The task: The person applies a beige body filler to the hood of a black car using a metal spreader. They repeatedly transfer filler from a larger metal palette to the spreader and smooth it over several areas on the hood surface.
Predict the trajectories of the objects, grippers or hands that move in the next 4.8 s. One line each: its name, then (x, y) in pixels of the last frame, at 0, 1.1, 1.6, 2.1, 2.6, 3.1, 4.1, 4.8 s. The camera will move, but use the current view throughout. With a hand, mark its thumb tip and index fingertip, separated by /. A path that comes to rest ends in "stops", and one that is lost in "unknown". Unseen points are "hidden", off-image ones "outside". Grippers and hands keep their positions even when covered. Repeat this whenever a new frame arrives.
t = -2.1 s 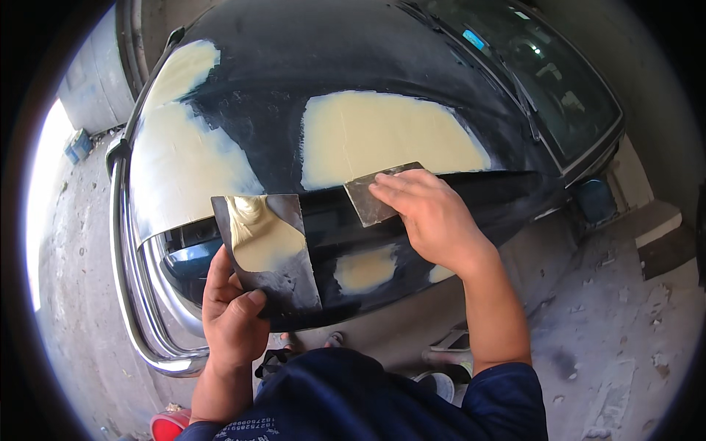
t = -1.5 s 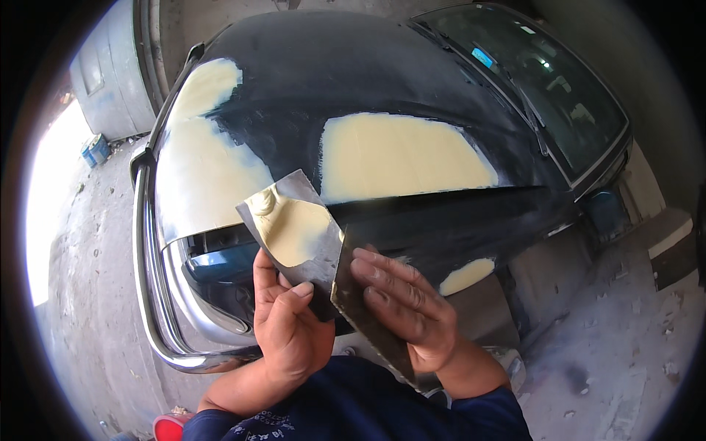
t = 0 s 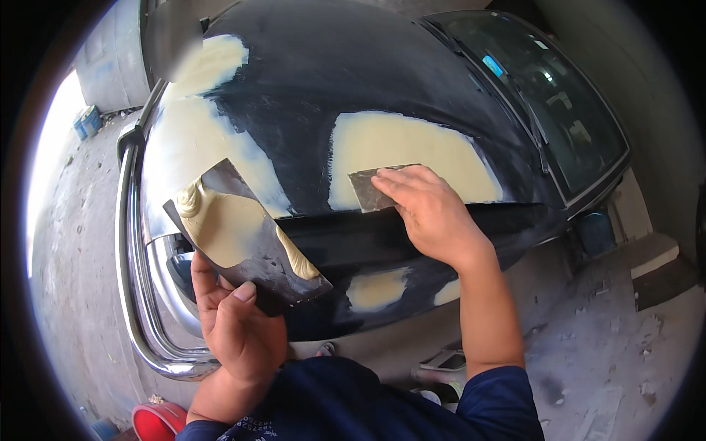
large metal filler palette: (245, 235) (348, 261) (485, 315) (445, 319) (458, 272) (372, 248) (319, 279) (316, 277)
small metal spreader: (387, 187) (451, 293) (473, 318) (507, 329) (522, 286) (506, 220) (422, 121) (427, 164)
left hand: (244, 293)/(211, 230) (346, 324)/(306, 246) (460, 348)/(482, 303) (431, 330)/(439, 297) (442, 302)/(446, 257) (360, 298)/(357, 255) (310, 306)/(305, 277) (305, 305)/(301, 274)
right hand: (405, 198)/(383, 179) (457, 306)/(463, 279) (477, 320)/(483, 295) (515, 334)/(532, 332) (528, 287)/(542, 282) (512, 234)/(510, 215) (435, 122)/(419, 115) (446, 173)/(427, 160)

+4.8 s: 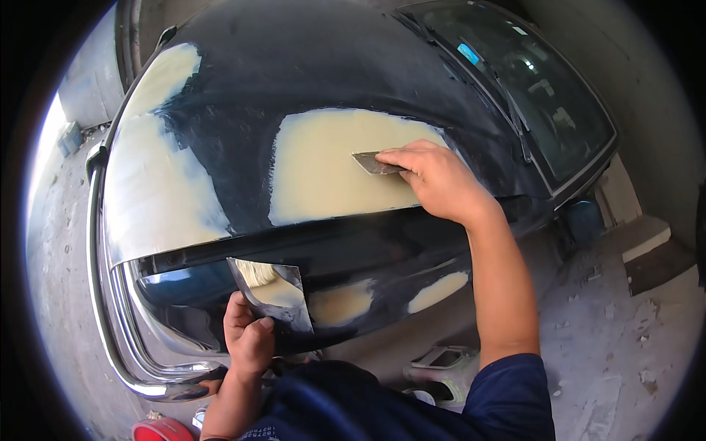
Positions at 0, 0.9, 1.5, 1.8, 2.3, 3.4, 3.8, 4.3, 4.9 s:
large metal filler palette: (274, 293) (265, 288) (288, 253) (240, 280) (250, 287) (270, 286) (325, 278) (426, 331) (410, 338)
small metal spreader: (386, 162) (407, 237) (392, 316) (432, 137) (368, 109) (399, 259) (409, 334) (434, 337) (482, 355)
left hand: (264, 324)/(258, 291) (258, 321)/(251, 283) (288, 311)/(269, 247) (245, 326)/(220, 269) (248, 326)/(231, 277) (267, 329)/(254, 280) (325, 335)/(303, 275) (414, 383)/(425, 352) (396, 350)/(404, 316)
right hand: (408, 171)/(385, 157) (438, 246)/(411, 227) (399, 320)/(383, 296) (449, 150)/(433, 131) (382, 116)/(369, 104) (423, 272)/(400, 246) (405, 341)/(410, 314) (446, 342)/(451, 313) (489, 360)/(505, 365)

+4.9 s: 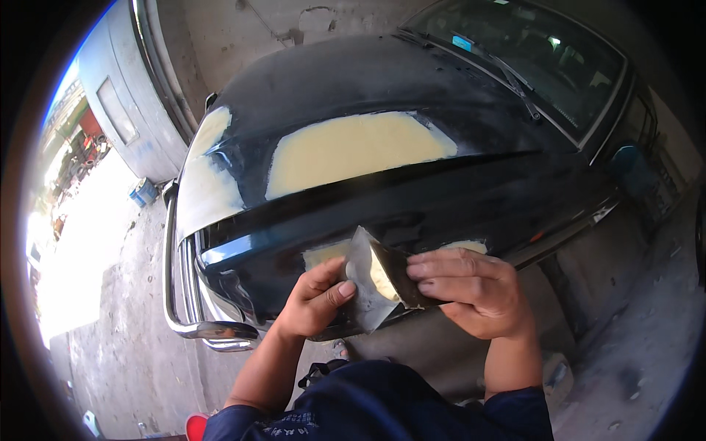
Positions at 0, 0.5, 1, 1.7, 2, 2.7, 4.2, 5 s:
large metal filler palette: (368, 279) (366, 223) (287, 209) (296, 248) (294, 248) (283, 242) (300, 236) (297, 244)
small metal spreader: (404, 278) (416, 220) (409, 138) (380, 111) (377, 116) (380, 162) (402, 110) (365, 156)
left hand: (350, 286)/(363, 258) (352, 250)/(352, 211) (281, 250)/(269, 210) (287, 266)/(286, 245) (285, 268)/(282, 244) (280, 264)/(274, 241) (287, 254)/(290, 233) (284, 261)/(289, 239)
right hand: (436, 298)/(425, 288) (436, 223)/(426, 209) (433, 147)/(412, 129) (392, 106)/(380, 107) (388, 115)/(376, 115) (400, 164)/(376, 157) (417, 113)/(401, 105) (383, 159)/(362, 149)

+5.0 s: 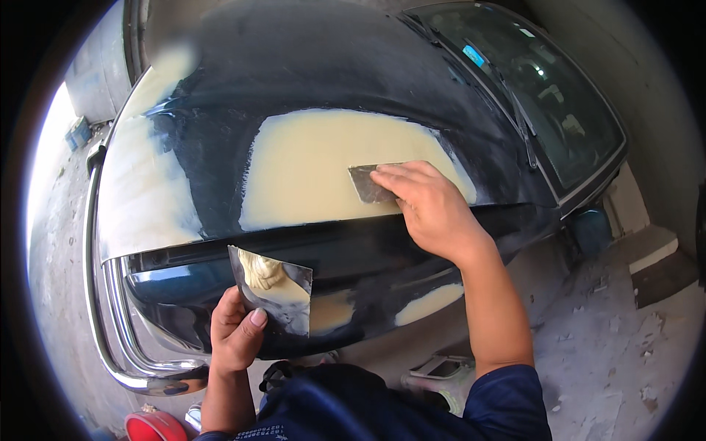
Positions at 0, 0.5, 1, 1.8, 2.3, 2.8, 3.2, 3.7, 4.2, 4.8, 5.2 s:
large metal filler palette: (275, 290) (306, 299) (374, 312) (286, 261) (268, 292) (262, 289) (260, 285) (304, 288) (387, 299) (322, 304) (313, 303)
small metal spreader: (383, 183) (411, 256) (429, 291) (474, 166) (429, 126) (425, 148) (436, 198) (466, 237) (456, 318) (446, 134) (414, 124)
left hand: (260, 316)/(261, 280) (287, 325)/(290, 287) (343, 334)/(355, 299) (268, 299)/(260, 257) (256, 318)/(249, 282) (250, 315)/(247, 277) (247, 311)/(243, 272) (288, 320)/(287, 274) (366, 313)/(376, 283) (299, 326)/(303, 291) (291, 326)/(293, 289)
right hand: (405, 195)/(382, 173) (432, 270)/(408, 245) (456, 297)/(432, 278) (493, 180)/(480, 158) (442, 130)/(428, 121) (438, 156)/(421, 144) (455, 209)/(434, 192) (486, 248)/(472, 226) (467, 321)/(451, 317) (460, 143)/(448, 130) (428, 132)/(413, 120)

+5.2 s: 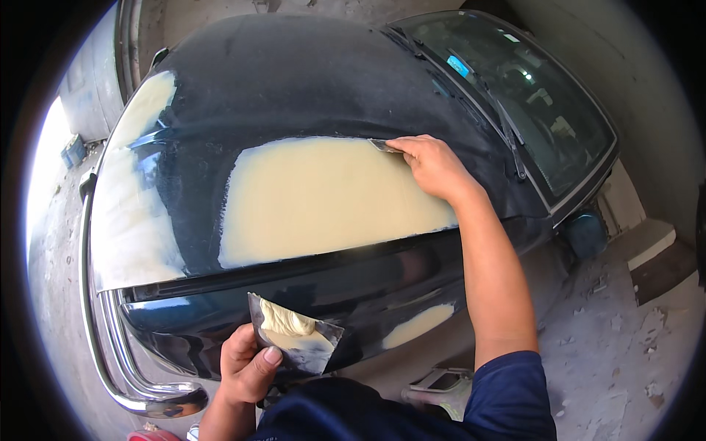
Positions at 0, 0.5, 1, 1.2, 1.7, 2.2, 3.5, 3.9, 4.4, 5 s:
large metal filler palette: (295, 334) (291, 325) (323, 333) (351, 336) (396, 323) (357, 329) (337, 336) (364, 336) (408, 334) (355, 339)
small metal spreader: (394, 146) (399, 205) (422, 261) (453, 294) (481, 304) (454, 276) (438, 218) (453, 244) (478, 351) (439, 152)
left hand: (274, 356)/(275, 321) (277, 350)/(272, 311) (308, 356)/(310, 318) (329, 360)/(336, 325) (375, 353)/(378, 317) (343, 365)/(345, 339) (318, 364)/(315, 326) (341, 365)/(342, 324) (387, 352)/(399, 318) (331, 357)/(338, 329)
right hand: (408, 152)/(393, 141) (420, 214)/(396, 200) (441, 270)/(417, 256) (467, 302)/(458, 282) (488, 311)/(482, 297) (477, 281)/(454, 269) (454, 226)/(438, 209) (470, 251)/(453, 237) (475, 353)/(476, 344) (452, 162)/(441, 149)

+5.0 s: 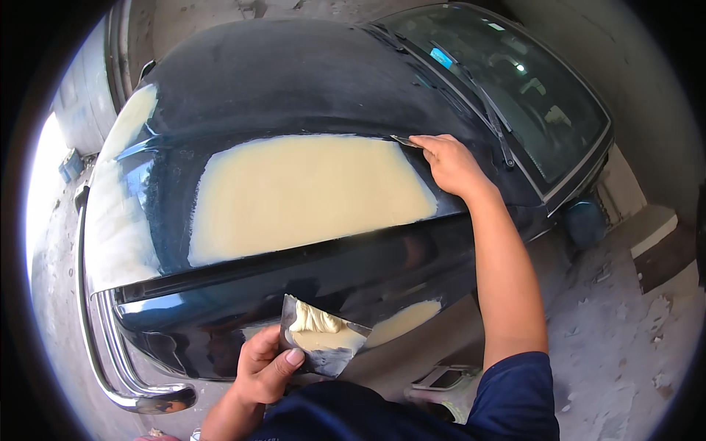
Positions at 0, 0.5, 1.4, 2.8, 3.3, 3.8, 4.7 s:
large metal filler palette: (320, 337) (311, 334) (361, 346) (291, 347) (303, 357) (296, 353) (332, 353)
small metal spreader: (411, 142) (383, 169) (442, 373) (346, 257) (356, 362) (449, 181) (445, 297)
left hand: (296, 355)/(303, 326) (288, 353)/(294, 322) (333, 364)/(347, 332) (267, 361)/(281, 332) (279, 370)/(294, 336) (275, 372)/(281, 333) (309, 366)/(321, 337)
right hand: (425, 150)/(414, 138) (398, 180)/(382, 163) (437, 367)/(430, 350) (350, 278)/(346, 245) (380, 367)/(355, 346) (459, 195)/(455, 179) (449, 311)/(449, 282)

